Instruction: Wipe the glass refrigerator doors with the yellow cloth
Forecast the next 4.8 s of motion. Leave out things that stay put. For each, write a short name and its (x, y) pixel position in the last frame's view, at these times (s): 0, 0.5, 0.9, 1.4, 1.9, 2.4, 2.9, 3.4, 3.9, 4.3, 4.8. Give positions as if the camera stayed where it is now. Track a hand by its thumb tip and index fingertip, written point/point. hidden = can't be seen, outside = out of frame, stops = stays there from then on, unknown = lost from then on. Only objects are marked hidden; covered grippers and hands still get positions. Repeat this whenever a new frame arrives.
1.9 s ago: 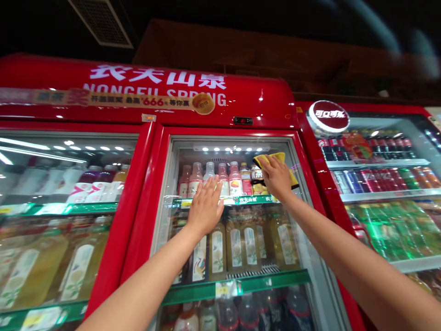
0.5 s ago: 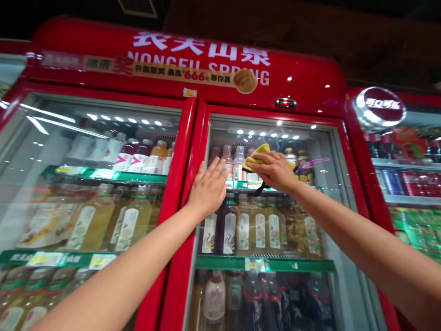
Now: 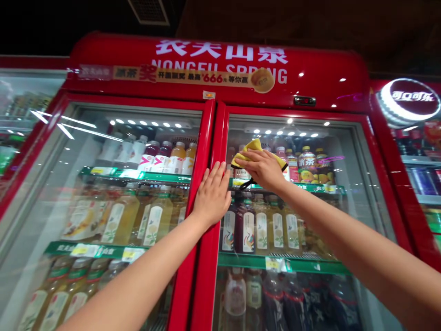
yellow cloth with black trim: (258, 157) (244, 161) (245, 165) (236, 167) (234, 178) (237, 189) (243, 195) (273, 188) (280, 182) (290, 171) (308, 165)
left hand: (229, 192)/(231, 171) (225, 197)/(223, 170) (223, 203)/(221, 175) (224, 204)/(214, 177) (224, 206)/(220, 178) (260, 206)/(252, 178) (268, 207)/(248, 177) (291, 201)/(284, 169) (302, 200)/(298, 173) (311, 187)/(305, 158) (328, 182)/(326, 155)
right hand: (245, 164)/(235, 159) (229, 169)/(219, 162) (229, 174)/(219, 162) (227, 171)/(213, 163) (226, 187)/(214, 171) (260, 195)/(245, 188) (310, 204)/(297, 198) (335, 206)/(320, 197) (335, 198)/(323, 181) (348, 199)/(341, 179) (364, 205)/(348, 190)

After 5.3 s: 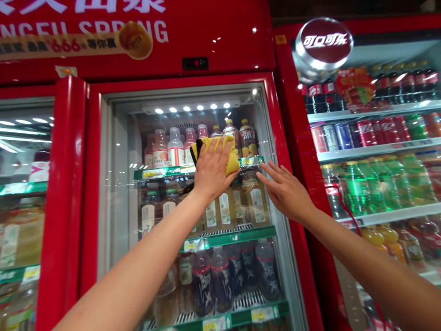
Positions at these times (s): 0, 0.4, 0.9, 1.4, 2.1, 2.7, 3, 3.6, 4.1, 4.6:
yellow cloth with black trim: (215, 156) (232, 168) (260, 166) (277, 167) (278, 187) (240, 178) (225, 197) (204, 202) (179, 213) (153, 213)
left hand: (239, 173)/(233, 143) (247, 185)/(254, 158) (278, 182)/(283, 160) (292, 183)/(298, 165) (290, 201)/(293, 181) (257, 194)/(257, 171) (243, 211)/(244, 187) (219, 220)/(220, 196) (196, 229)/(196, 203) (173, 224)/(170, 200)
right hand: (270, 187)/(254, 176) (280, 187)/(265, 176) (294, 189)/(278, 179) (311, 182)/(296, 164) (309, 182)/(293, 162) (274, 188)/(257, 170) (268, 192)/(254, 175) (230, 193)/(213, 177) (220, 208)/(203, 191) (193, 212)/(178, 201)

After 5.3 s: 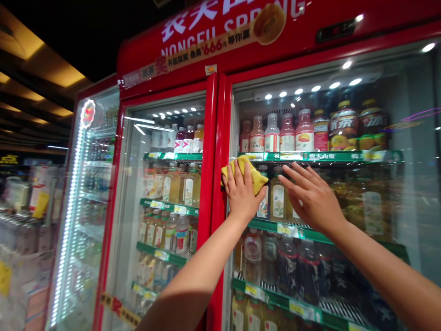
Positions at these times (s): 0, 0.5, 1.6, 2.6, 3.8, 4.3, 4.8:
yellow cloth with black trim: (243, 177) (241, 184) (228, 174) (241, 187) (297, 188) (321, 185) (344, 194)
left hand: (263, 183)/(246, 160) (257, 194)/(252, 171) (239, 188)/(238, 167) (257, 197)/(247, 175) (315, 210)/(323, 184) (344, 211)/(352, 183) (364, 224)/(382, 195)
right hand: (289, 191)/(277, 179) (284, 192)/(273, 181) (277, 191)/(265, 180) (291, 213)/(277, 199) (363, 214)/(341, 198) (402, 218)/(376, 201) (438, 227)/(406, 205)

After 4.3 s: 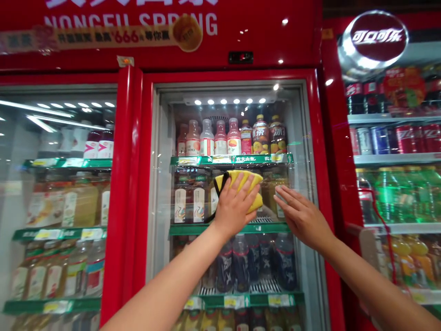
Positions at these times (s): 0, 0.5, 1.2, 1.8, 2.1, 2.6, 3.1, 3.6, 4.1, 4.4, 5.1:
yellow cloth with black trim: (238, 190) (255, 195) (276, 205) (296, 186) (307, 184) (318, 194) (315, 208) (314, 214) (315, 211) (318, 229) (309, 211)
left hand: (255, 210)/(258, 186) (269, 219)/(276, 194) (283, 227)/(297, 209) (305, 210)/(317, 184) (315, 210)/(330, 185) (322, 214)/(332, 179) (308, 231)/(315, 201) (306, 234)/(315, 207) (310, 234)/(316, 208) (296, 248)/(301, 224) (243, 239)/(247, 216)
right hand: (286, 209)/(272, 198) (304, 212)/(287, 199) (326, 213)/(307, 201) (342, 210)/(324, 192) (358, 208)/(338, 187) (358, 209)/(340, 189) (331, 221)/(318, 201) (326, 229)/(321, 206) (329, 229)/(320, 202) (306, 229)/(318, 205) (295, 216)/(292, 197)

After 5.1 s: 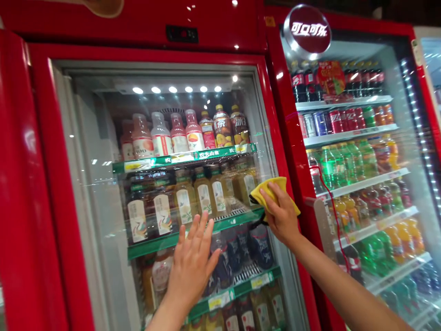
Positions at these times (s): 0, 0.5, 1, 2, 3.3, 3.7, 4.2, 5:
yellow cloth with black trim: (274, 198) (253, 205) (230, 210) (189, 229) (118, 248) (113, 285) (85, 241) (107, 326)
left hand: (216, 243)/(215, 219) (192, 245)/(186, 222) (172, 259)/(162, 233) (119, 295)/(118, 263) outside/(44, 318) outside outside/(33, 326) outside
right hand: (263, 205)/(257, 188) (246, 212)/(236, 197) (223, 217)/(208, 202) (183, 240)/(168, 223) (103, 268)/(81, 266) (99, 303)/(76, 304) (70, 260)/(40, 258) outside

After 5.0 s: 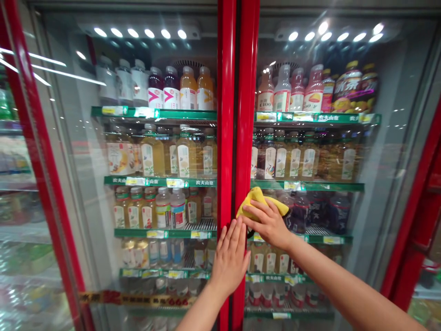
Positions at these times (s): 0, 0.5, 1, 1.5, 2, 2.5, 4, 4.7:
yellow cloth with black trim: (261, 206) (275, 168) (289, 167) (304, 162) (333, 162) (357, 166) (423, 177) (417, 206)
left hand: (249, 248)/(245, 224) (250, 229)/(249, 207) (256, 233)/(252, 210) (273, 225)/(271, 203) (296, 208)/(294, 184) (312, 205)/(314, 181) (370, 212)/(386, 186) (368, 226)/(380, 202)
right hand: (253, 220)/(241, 217) (262, 180)/(251, 171) (278, 176)/(269, 169) (293, 177)/(286, 163) (313, 174)/(315, 158) (342, 176)/(339, 162) (407, 187)/(401, 169) (401, 210)/(402, 192)

